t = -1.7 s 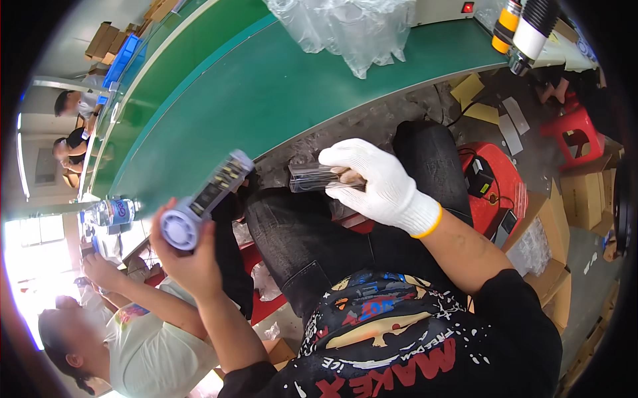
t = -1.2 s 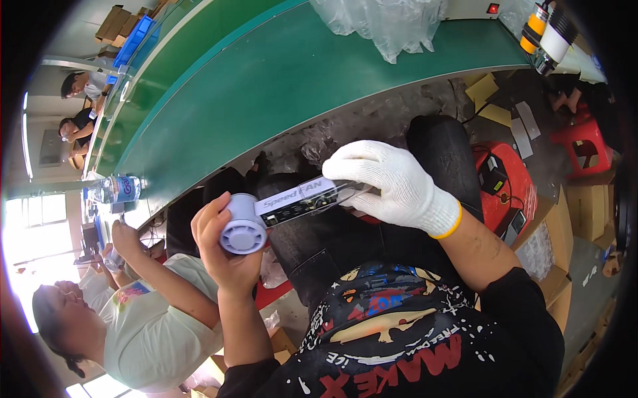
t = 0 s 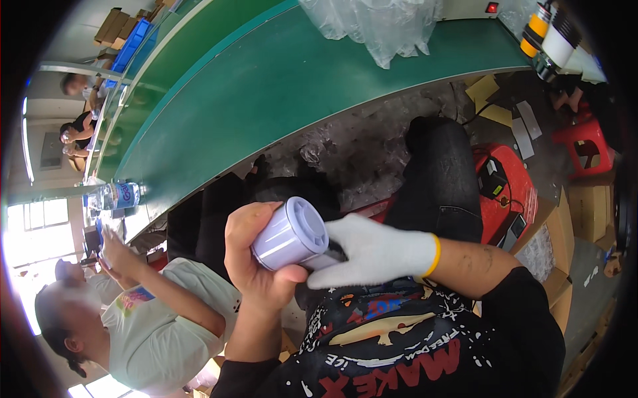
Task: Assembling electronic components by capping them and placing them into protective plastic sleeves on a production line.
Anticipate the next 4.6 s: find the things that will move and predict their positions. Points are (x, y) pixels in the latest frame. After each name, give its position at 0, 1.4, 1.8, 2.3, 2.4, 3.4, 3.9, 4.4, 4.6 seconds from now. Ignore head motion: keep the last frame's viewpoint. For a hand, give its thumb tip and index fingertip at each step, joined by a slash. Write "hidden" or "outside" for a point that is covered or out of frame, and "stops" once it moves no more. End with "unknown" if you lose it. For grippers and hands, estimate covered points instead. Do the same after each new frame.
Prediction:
lavender handheld fan: (297, 239) (176, 34) outside stops
lavender handheld fan: hidden (143, 148) (143, 148) (143, 148) (143, 148) (143, 148) (159, 143) (223, 177) (235, 188)
clear plastic handle cover: (334, 251) (203, 39) hidden hidden hidden hidden hidden hidden hidden
clear plastic handle cover: hidden hidden hidden (345, 35) (330, 70) (367, 167) (501, 109) (379, 144) (355, 153)
clear plastic sleeve: hidden hidden hidden (352, 36) (335, 71) (344, 197) hidden hidden hidden
left hand: (309, 271)/(262, 213) (140, 87)/(158, 71) (194, 25)/(177, 22) (343, 67)/(336, 51) (330, 110)/(312, 99) (335, 215)/(331, 187) (160, 153)/(142, 154) (234, 195)/(188, 177) (239, 208)/(195, 187)
right hand: (321, 273)/(310, 248) (334, 183)/(333, 153) (336, 211)/(338, 194) (342, 190)/(346, 181) (351, 159)/(344, 157) (378, 184)/(373, 137) (510, 130)/(498, 98) (398, 171)/(407, 114) (375, 174)/(375, 124)

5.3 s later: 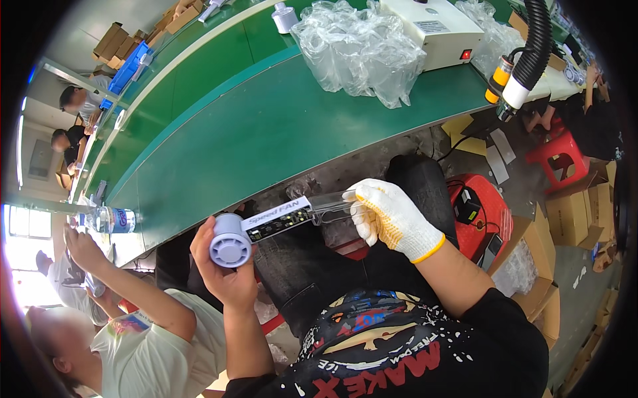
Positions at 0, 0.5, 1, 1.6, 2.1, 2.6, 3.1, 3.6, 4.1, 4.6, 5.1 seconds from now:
lavender handheld fan: (259, 229) (307, 237) (304, 245) (292, 220) (206, 64) (232, 37) stops
clear plastic handle cover: (337, 209) (330, 239) (331, 258) (316, 235) hidden hidden hidden hidden hidden hidden hidden
clear plastic handle cover: hidden hidden hidden hidden hidden hidden (316, 218) (341, 225) (479, 148) (494, 149) (320, 236)
clear plastic sleeve: hidden hidden hidden hidden hidden hidden (314, 219) (334, 236) hidden hidden hidden
left hand: (253, 244)/(205, 229) (296, 249)/(266, 234) (304, 250)/(272, 219) (266, 210)/(249, 191) (189, 69)/(181, 80) (289, 70)/(298, 58) (319, 227)/(302, 214) (341, 233)/(327, 210) (287, 213)/(275, 201) (282, 210)/(272, 206) (280, 205)/(269, 203)
right hand: (362, 187)/(348, 197) (335, 246)/(326, 217) (313, 286)/(315, 278) (322, 237)/(303, 253) (317, 241)/(319, 229) (326, 240)/(329, 228) (353, 196)/(324, 189) (333, 232)/(328, 195) (473, 156)/(461, 144) (480, 155)/(466, 139) (329, 249)/(324, 235)

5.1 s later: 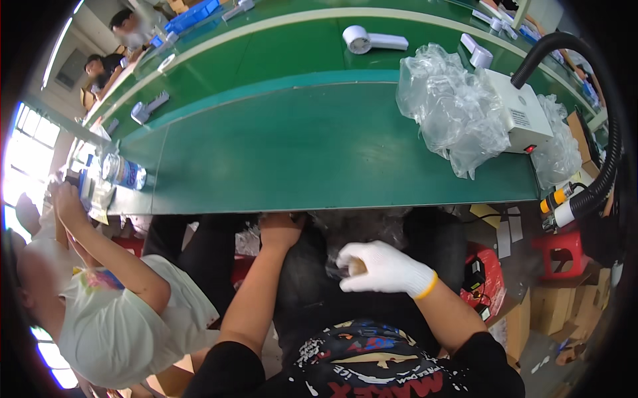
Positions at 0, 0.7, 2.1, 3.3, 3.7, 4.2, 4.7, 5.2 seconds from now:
lavender handheld fan: hidden hidden (189, 146) (335, 294) (340, 281) (341, 278) (337, 268) (290, 47)
clear plastic handle cover: (344, 267) hidden (354, 231) (364, 291) (365, 278) (361, 294) (353, 282) hidden
left hand: (302, 215)/(290, 209) (319, 211)/(312, 198) (186, 159)/(158, 161) (314, 289)/(288, 292) (327, 287)/(292, 264) (341, 280)/(310, 230) (337, 264)/(313, 227) (283, 42)/(270, 59)
right hand: (349, 282)/(346, 267) (353, 223)/(356, 215) (361, 247)/(360, 234) (372, 280)/(377, 261) (363, 284)/(369, 258) (327, 309)/(323, 294) (334, 297)/(323, 288) (328, 262)/(321, 249)

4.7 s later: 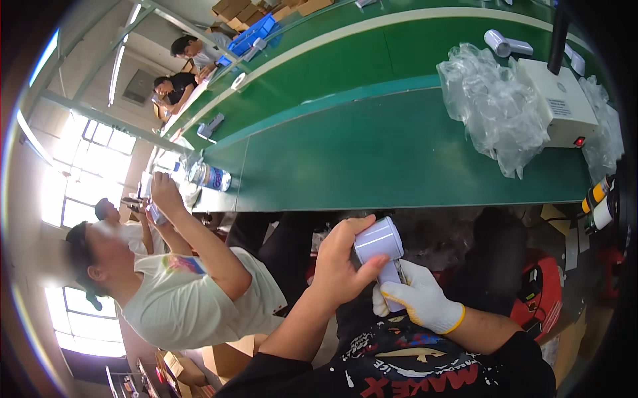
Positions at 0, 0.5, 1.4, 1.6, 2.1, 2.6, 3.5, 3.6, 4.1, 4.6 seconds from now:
lavender handheld fan: (384, 257) (348, 61) (395, 48) stops
lavender handheld fan: (249, 110) (249, 110) (249, 110) (249, 110) (249, 110) (249, 110) (249, 110) (249, 110) (274, 158) (391, 247)
clear plastic handle cover: hidden hidden (459, 205) (398, 246) (416, 259) (546, 238) (443, 265) (432, 267) (437, 242) (460, 253)
clear plastic sleeve: hidden hidden (463, 205) (395, 247) (410, 262) (367, 211) hidden hidden hidden hidden
left hand: (386, 255)/(369, 222) (340, 58)/(334, 74) (434, 218)/(430, 213) (395, 255)/(388, 240) (419, 272)/(419, 252) (374, 213)/(364, 203) (339, 216)/(341, 219) (318, 218)/(318, 220) (265, 165)/(248, 159) (364, 254)/(338, 209)
right hand: (383, 284)/(377, 277) (387, 256)/(385, 245) (427, 223)/(411, 227) (442, 235)/(416, 224) (429, 265)/(426, 240) (546, 247)/(540, 232) (435, 272)/(439, 252) (429, 277)/(432, 259) (435, 266)/(435, 241) (467, 266)/(477, 241)

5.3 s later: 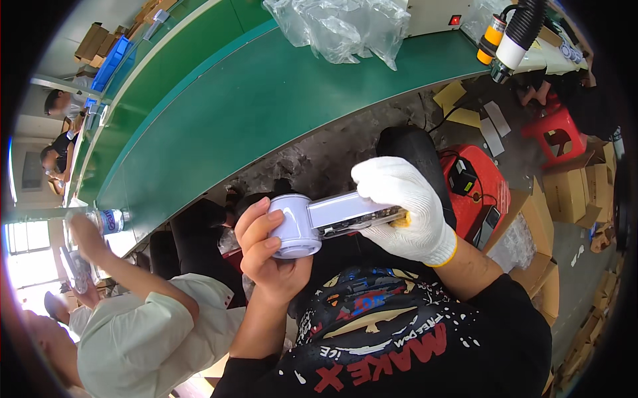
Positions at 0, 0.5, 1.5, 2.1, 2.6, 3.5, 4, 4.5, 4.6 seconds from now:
lavender handheld fan: (321, 219) (288, 232) (199, 41) outside stops
clear plastic handle cover: (361, 221) (316, 242) hidden hidden hidden hidden hidden hidden hidden
clear plastic handle cover: hidden hidden hidden hidden (323, 190) (410, 134) (436, 121) (455, 127) (450, 133)
clear plastic sleeve: hidden hidden hidden hidden (319, 190) (343, 195) hidden hidden hidden
left hand: (310, 231)/(274, 232) (270, 226)/(259, 189) (182, 42)/(168, 46) (369, 50)/(381, 38) (325, 205)/(307, 198) (340, 205)/(335, 192) (330, 189)/(322, 181) (336, 189)/(328, 184) (339, 189)/(331, 184)
right hand: (356, 222)/(354, 193) (299, 274)/(299, 266) (325, 201)/(319, 202) (329, 198)/(327, 199) (337, 168)/(327, 181) (398, 144)/(397, 127) (435, 131)/(435, 113) (455, 127)/(442, 110) (454, 128)/(445, 108)

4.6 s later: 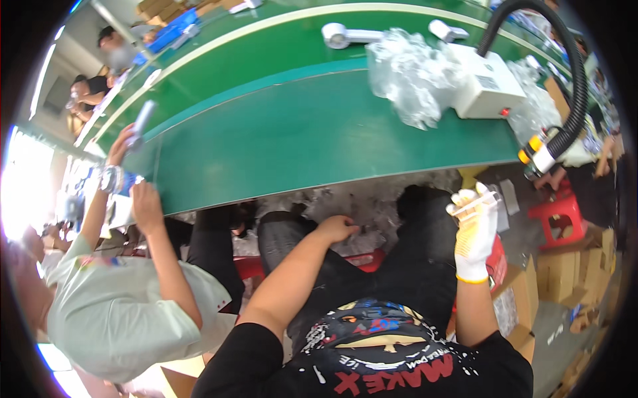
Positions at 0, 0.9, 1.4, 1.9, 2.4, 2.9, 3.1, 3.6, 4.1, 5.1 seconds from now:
lavender handheld fan: hidden (179, 122) (209, 105) (327, 219) (359, 248) (361, 259) (353, 258) (355, 268) (294, 167) (337, 30)
clear plastic handle cover: (475, 205) (362, 227) (375, 214) (397, 224) (383, 257) (374, 265) (369, 262) (371, 271) (335, 176) hidden
left hand: (356, 230)/(348, 223) (169, 129)/(160, 107) (208, 123)/(187, 110) (308, 231)/(300, 205) (330, 254)/(327, 249) (352, 249)/(329, 219) (340, 256)/(323, 230) (328, 278)/(339, 264) (260, 169)/(253, 132) (372, 107)/(386, 99)
right hand: (480, 202)/(475, 183) (369, 246)/(366, 225) (380, 232)/(386, 211) (404, 233)/(413, 217) (391, 253)/(399, 234) (353, 293)/(343, 292) (351, 282)/(343, 281) (374, 267)/(373, 252) (412, 225)/(390, 209) (368, 232)/(368, 229)

